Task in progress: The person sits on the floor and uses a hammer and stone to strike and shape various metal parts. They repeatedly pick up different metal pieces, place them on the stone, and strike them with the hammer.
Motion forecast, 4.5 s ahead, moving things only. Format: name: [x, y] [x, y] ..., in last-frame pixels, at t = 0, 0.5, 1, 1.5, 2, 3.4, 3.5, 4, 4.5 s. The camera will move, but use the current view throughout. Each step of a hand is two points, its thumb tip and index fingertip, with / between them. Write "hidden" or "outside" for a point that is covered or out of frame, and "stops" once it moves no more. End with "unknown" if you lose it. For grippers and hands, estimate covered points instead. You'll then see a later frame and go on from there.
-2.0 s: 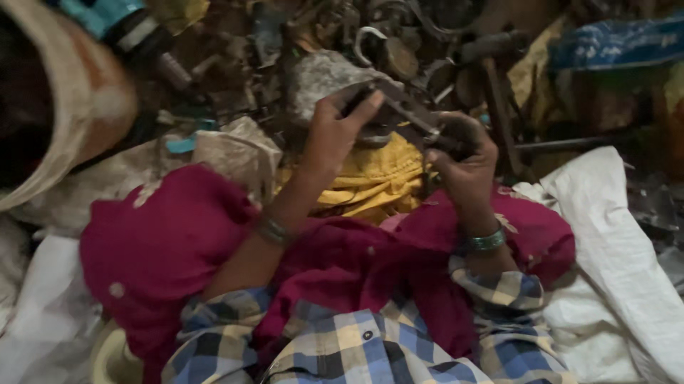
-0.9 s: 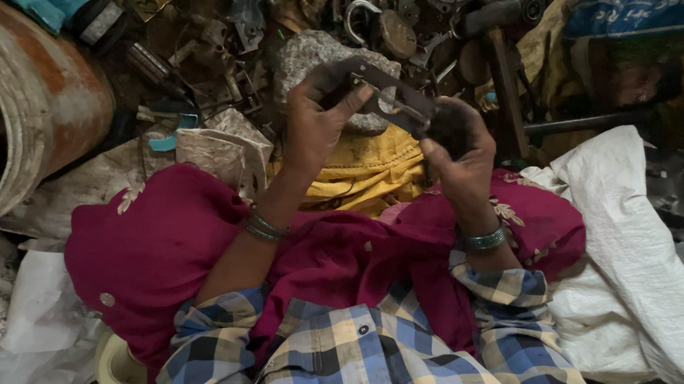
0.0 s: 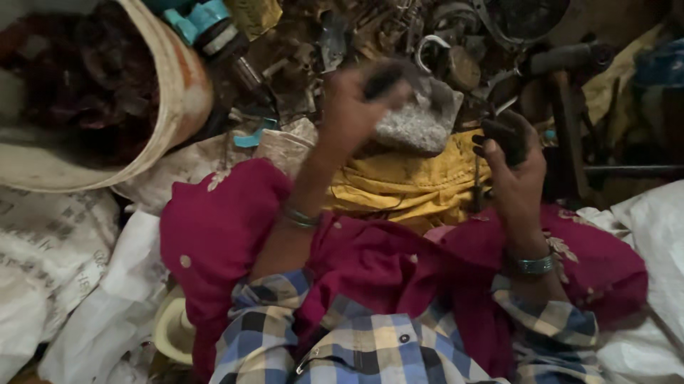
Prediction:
thin copper wire: hidden hidden hidden hidden hidden [449, 141] [455, 133] [448, 127] [463, 133]
left hand: [393, 86]/[377, 70] [281, 26]/[235, 4] [270, 33]/[246, 21] [249, 27]/[224, 18] [236, 31]/[209, 22] [442, 133]/[447, 130] [442, 129]/[447, 128] [389, 86]/[395, 86] [305, 45]/[312, 44]
right hand: [486, 141]/[502, 113] [444, 143]/[444, 123] [371, 8]/outside outside outside [463, 147]/[457, 144] [484, 136]/[469, 138] [525, 121]/[507, 147] [586, 168]/[576, 171]

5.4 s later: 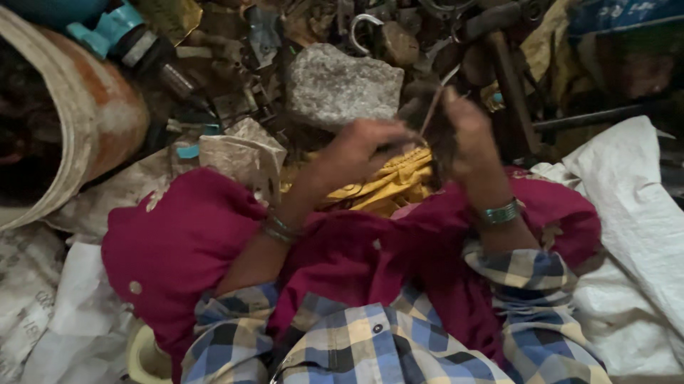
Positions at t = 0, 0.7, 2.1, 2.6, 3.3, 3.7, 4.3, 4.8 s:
thin copper wire: [430, 115] [462, 97] [398, 133] [355, 140] [364, 131] [442, 127] [409, 123] [423, 114]
left hand: [408, 147]/[418, 137] [391, 134]/[392, 130] [400, 129]/[399, 119] [319, 65]/[321, 60] [244, 62]/[259, 65] [372, 160]/[365, 139] [344, 155]/[342, 144] [402, 148]/[407, 144]
right hand: [457, 92]/[431, 91] [539, 78]/[541, 59] [395, 143]/[397, 135] [381, 164]/[382, 161] [443, 130]/[439, 117] [526, 92]/[527, 85] [497, 107]/[489, 101] [456, 106]/[428, 105]

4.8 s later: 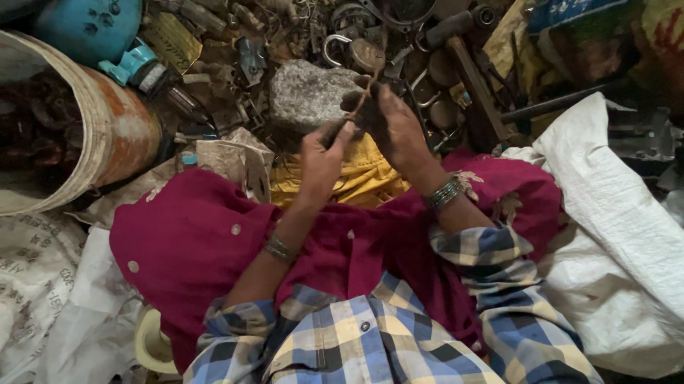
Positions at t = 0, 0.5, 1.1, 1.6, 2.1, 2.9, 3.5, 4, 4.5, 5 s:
thin copper wire: [364, 96] [404, 103] [342, 119] [337, 130] [382, 118] [344, 123] [330, 137] [364, 115] [372, 135] [375, 128]
left hand: [350, 127]/[357, 126] [382, 147]/[386, 149] [353, 131]/[338, 123] [353, 140]/[322, 106] [371, 148]/[371, 143] [338, 128]/[348, 127] [285, 118]/[294, 118] [337, 128]/[350, 126] [393, 158]/[401, 141] [378, 149]/[381, 130]
right hand: [390, 86]/[368, 88] [430, 53]/[422, 60] [359, 112]/[350, 111] [346, 121]/[344, 116] [403, 76]/[393, 82] [355, 118]/[347, 108] [355, 124]/[350, 116] [381, 87]/[373, 89] [385, 83]/[375, 88] [391, 82]/[382, 85]

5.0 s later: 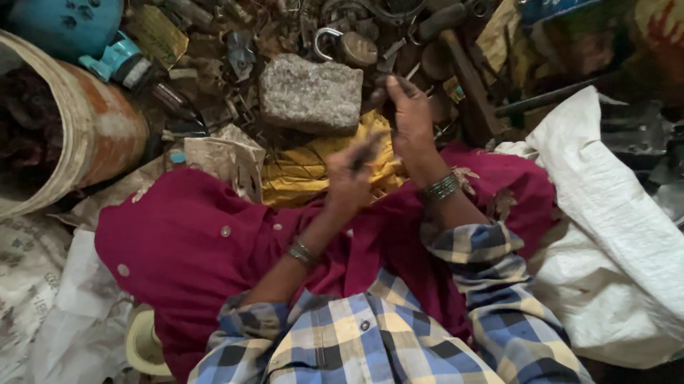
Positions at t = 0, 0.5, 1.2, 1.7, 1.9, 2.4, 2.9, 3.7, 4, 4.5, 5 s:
thin copper wire: [374, 123] [334, 103] [304, 95] [306, 96] [305, 101] [310, 113] [308, 113] [311, 114] [312, 114] stops
slim dark metal striking rod: hidden hidden hidden [412, 91] [406, 91] [328, 101] [326, 101] [362, 104] [354, 95] [338, 98] [321, 102]
left hand: [378, 144]/[380, 125] [324, 119]/[320, 111] [299, 106]/[292, 100] [299, 106]/[294, 104] [302, 111]/[294, 110] [308, 125]/[296, 129] [307, 126]/[291, 139] [304, 125]/[295, 128] [298, 122]/[293, 134] [306, 126]/[297, 130] [304, 125]/[297, 136]
right hand: [391, 76]/[382, 79] [399, 68]/[402, 58] [419, 108]/[434, 105] [415, 104]/[426, 107] [417, 108]/[424, 105] [345, 139]/[348, 118] [353, 139]/[355, 126] [356, 137]/[358, 136] [356, 138]/[355, 135] [348, 139]/[348, 153] [340, 140]/[343, 133]

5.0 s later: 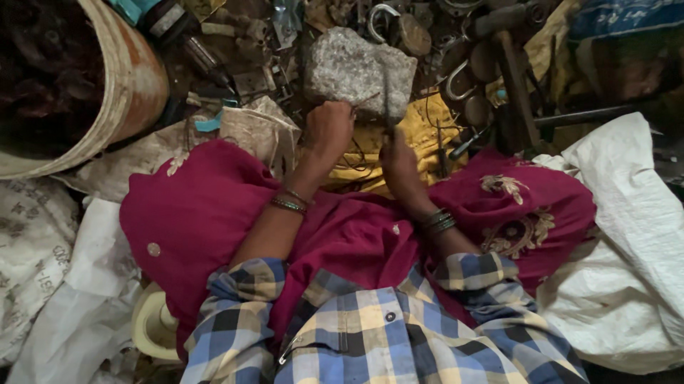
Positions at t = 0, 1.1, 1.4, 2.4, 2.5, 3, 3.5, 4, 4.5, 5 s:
thin copper wire: [362, 101] [362, 103] [364, 104] [367, 101] [365, 101] [368, 99] [364, 100] [374, 95] [395, 112] [397, 145]
slim dark metal striking rod: [386, 96] [416, 102] [406, 99] [439, 89] [443, 88] [440, 91] [438, 94] [436, 96] [424, 118] [436, 96]
left hand: [347, 114]/[338, 124] [351, 116]/[339, 123] [354, 114]/[344, 117] [348, 108]/[345, 116] [349, 111]/[343, 120] [348, 111]/[345, 118] [355, 109]/[347, 114] [375, 102]/[378, 102] [389, 115]/[389, 114] [401, 121]/[406, 137]
right hand: [388, 136]/[391, 129] [406, 140]/[400, 144] [401, 136]/[396, 146] [420, 131]/[414, 135] [426, 131]/[419, 135] [403, 136]/[400, 139] [396, 137]/[393, 143] [431, 123]/[433, 121] [409, 88]/[398, 94] [526, 47]/[510, 50]

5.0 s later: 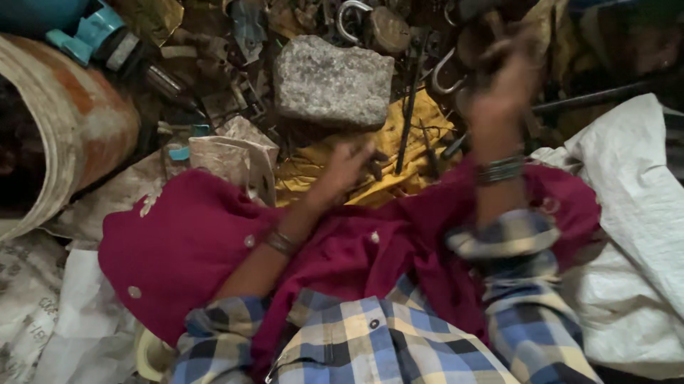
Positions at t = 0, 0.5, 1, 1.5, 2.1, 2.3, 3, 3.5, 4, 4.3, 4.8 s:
thin copper wire: [376, 156] [330, 123] [311, 95] [318, 82] [326, 89] [342, 103] [359, 122] [358, 126] [352, 119] [388, 126] [412, 160]
left hand: [376, 131]/[386, 145] [339, 114]/[341, 129] [304, 86]/[321, 93] [314, 92]/[329, 95] [322, 97]/[332, 101] [335, 104]/[343, 106] [356, 120]/[348, 100] [353, 128]/[349, 107] [357, 131]/[355, 116] [367, 132]/[367, 122] [393, 189]/[403, 184]
right hand: [509, 32]/[492, 36] [625, 45]/[608, 45] [574, 30]/[580, 22] [385, 99]/[384, 90] [547, 41]/[539, 38] [535, 36]/[576, 24] [361, 133]/[354, 110] [365, 131]/[366, 122] [452, 57]/[454, 54] [396, 133]/[396, 123] [415, 160]/[416, 148]

